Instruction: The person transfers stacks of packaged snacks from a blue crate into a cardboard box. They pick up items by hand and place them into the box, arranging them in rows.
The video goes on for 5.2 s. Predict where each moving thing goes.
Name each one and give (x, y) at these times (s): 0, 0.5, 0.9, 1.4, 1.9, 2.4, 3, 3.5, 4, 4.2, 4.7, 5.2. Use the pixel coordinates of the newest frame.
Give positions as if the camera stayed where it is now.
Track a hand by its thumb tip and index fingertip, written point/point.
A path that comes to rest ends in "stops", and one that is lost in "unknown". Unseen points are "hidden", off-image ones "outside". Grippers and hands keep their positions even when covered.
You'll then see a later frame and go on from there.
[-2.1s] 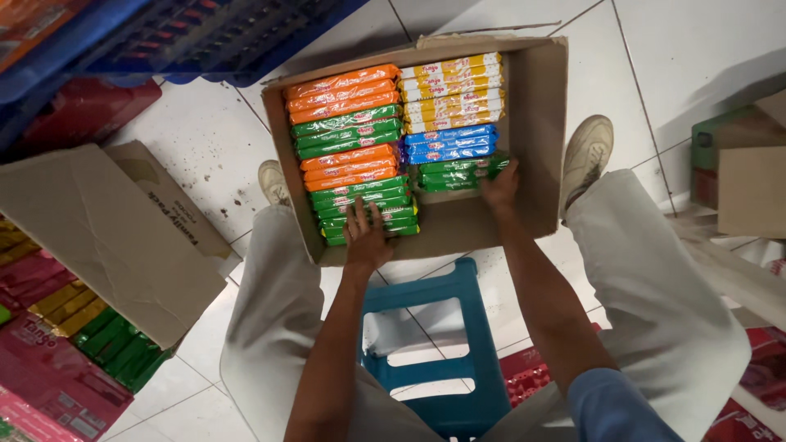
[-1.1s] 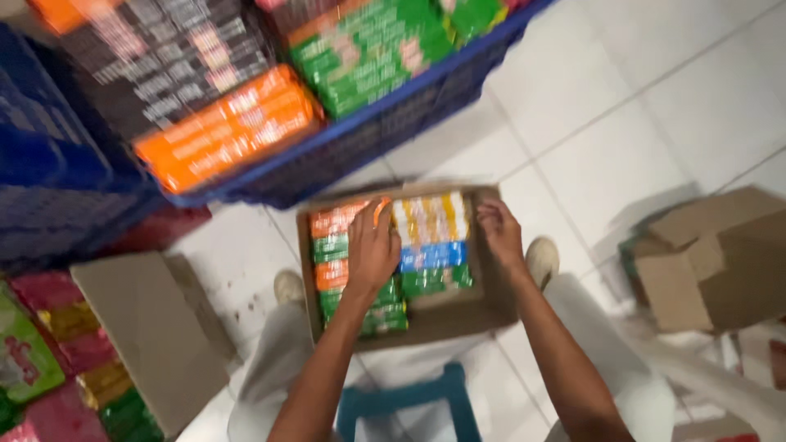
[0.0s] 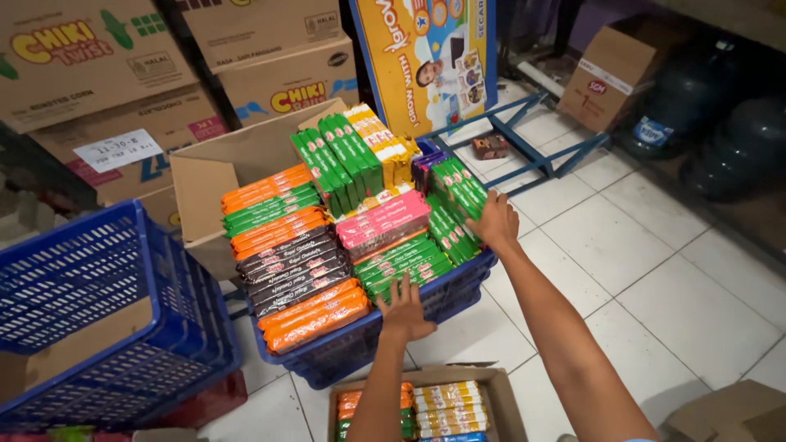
green wafer pack stack: (461, 188) (506, 291) outside outside outside outside outside stops
green wafer pack stack: (322, 168) (322, 168) (322, 168) (322, 168) (322, 168) (322, 168) (322, 168) (322, 168) (322, 168) (322, 168) (317, 167) (331, 195)
left hand: (437, 328)/(416, 289) (424, 338)/(419, 290) outside outside outside outside outside (386, 405)/(380, 370) (417, 339)/(408, 291) stops
right hand: (467, 222)/(490, 195) (522, 335)/(546, 297) outside outside outside outside outside (498, 407)/(488, 393) (372, 231)/(380, 207) (330, 206)/(352, 169) (326, 207)/(351, 183) (346, 211)/(363, 179)

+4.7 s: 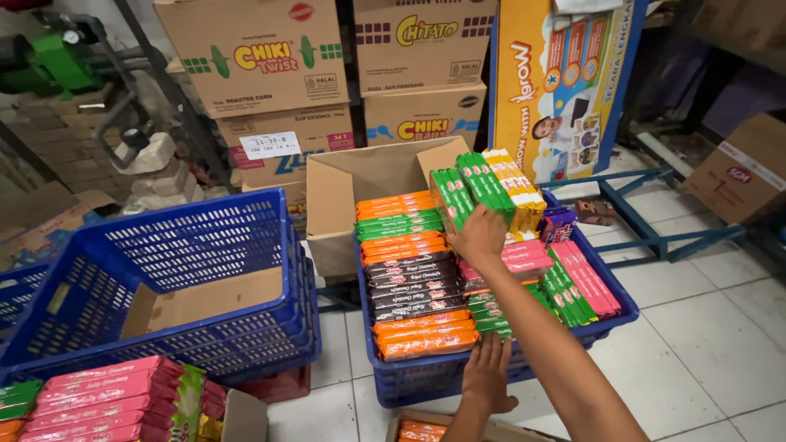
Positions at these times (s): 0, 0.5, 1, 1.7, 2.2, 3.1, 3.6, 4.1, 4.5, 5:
green wafer pack stack: (452, 199) (463, 227) outside outside outside outside stops
orange wafer pack stack: (426, 335) (426, 335) (426, 335) (426, 335) (426, 335) (426, 335) (434, 335) (431, 334) (450, 334) outside
left hand: (516, 400)/(509, 338) (511, 400)/(505, 339) outside outside outside (410, 409)/(390, 373) (391, 417)/(390, 360) (393, 419)/(390, 363) (393, 419)/(390, 363) outside
right hand: (448, 237)/(478, 221) (473, 246)/(495, 220) outside outside outside (505, 408)/(510, 384) (451, 358)/(474, 313) (453, 352)/(475, 307) (470, 356)/(475, 302) outside

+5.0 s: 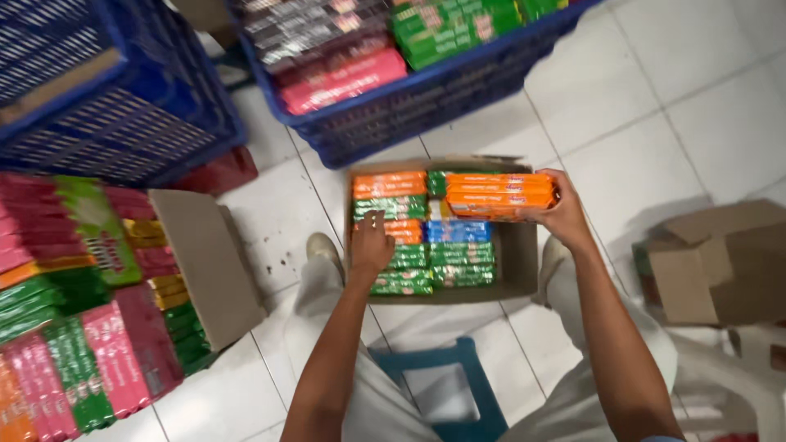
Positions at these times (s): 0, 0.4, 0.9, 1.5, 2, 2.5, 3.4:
orange wafer pack stack: (500, 195) (480, 212) (467, 203) (462, 209) (462, 209) (462, 209) hidden
black wafer pack stack: (319, 31) (319, 31) (319, 31) (319, 31) (319, 31) (305, 47) (476, 204)
left hand: (389, 238)/(383, 212) (403, 264)/(398, 236) (406, 259)/(400, 232) (400, 253)/(389, 228) (316, 152)/(285, 107) (331, 165)/(300, 112) (391, 231)/(376, 209)
right hand: (517, 212)/(542, 169) (486, 232)/(507, 204) (479, 217)/(506, 193) (481, 216)/(509, 197) (385, 103)/(391, 65) (363, 53)/outside (501, 230)/(499, 186)

